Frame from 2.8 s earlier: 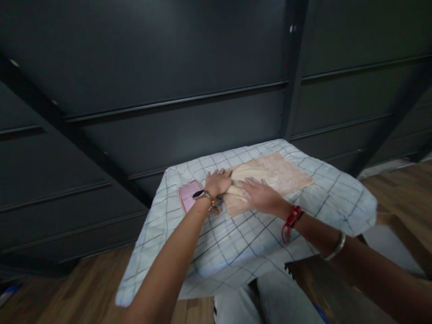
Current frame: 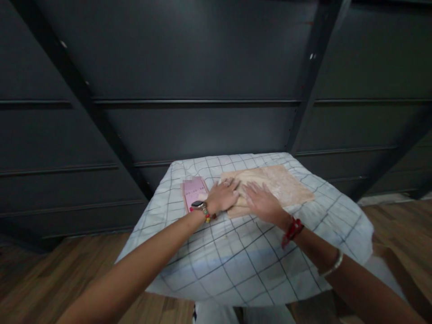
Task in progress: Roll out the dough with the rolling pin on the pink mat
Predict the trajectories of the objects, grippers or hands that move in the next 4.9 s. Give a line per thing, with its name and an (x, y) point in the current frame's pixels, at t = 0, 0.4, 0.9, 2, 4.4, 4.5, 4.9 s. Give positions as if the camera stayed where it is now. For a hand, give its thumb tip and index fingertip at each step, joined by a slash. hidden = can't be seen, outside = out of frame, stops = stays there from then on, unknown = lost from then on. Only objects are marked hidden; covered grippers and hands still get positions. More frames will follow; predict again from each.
wooden rolling pin: (241, 202) (241, 201) (243, 195) (241, 200) (241, 190) stops

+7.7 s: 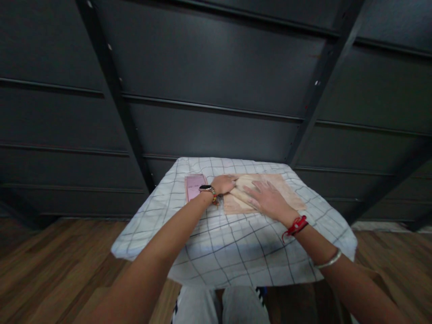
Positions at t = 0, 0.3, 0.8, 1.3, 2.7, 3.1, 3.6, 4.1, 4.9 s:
left hand: (234, 183)/(239, 180) (234, 183)/(240, 181) (236, 184)/(241, 181) (240, 201)/(244, 197) (242, 200)/(243, 197) (236, 182)/(239, 180) (236, 186)/(243, 180) (236, 186)/(243, 180) (236, 182)/(242, 175)
right hand: (250, 200)/(243, 188) (246, 203)/(238, 190) (247, 209)/(237, 199) (243, 210)/(234, 201) (248, 212)/(241, 203) (252, 205)/(245, 193) (248, 210)/(246, 196) (244, 214)/(244, 198) (254, 212)/(244, 197)

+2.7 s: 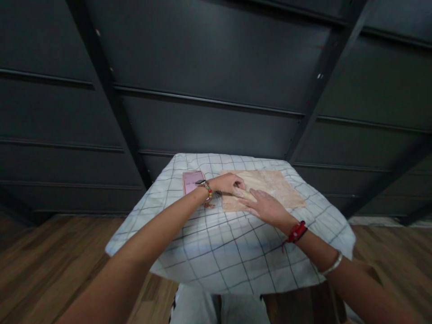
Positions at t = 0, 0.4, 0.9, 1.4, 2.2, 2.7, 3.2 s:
wooden rolling pin: (244, 193) (240, 193) (239, 194) (237, 195) (240, 196) (244, 186) (237, 186)
left hand: (241, 197)/(242, 194) (235, 179)/(238, 177) (235, 182)/(242, 177) (235, 183)/(242, 177) (235, 178)/(241, 171) unknown
right hand: (247, 209)/(240, 200) (252, 202)/(244, 190) (247, 207)/(245, 193) (243, 211)/(243, 195) (253, 209)/(243, 194) (251, 196)/(245, 183) (245, 202)/(238, 189)

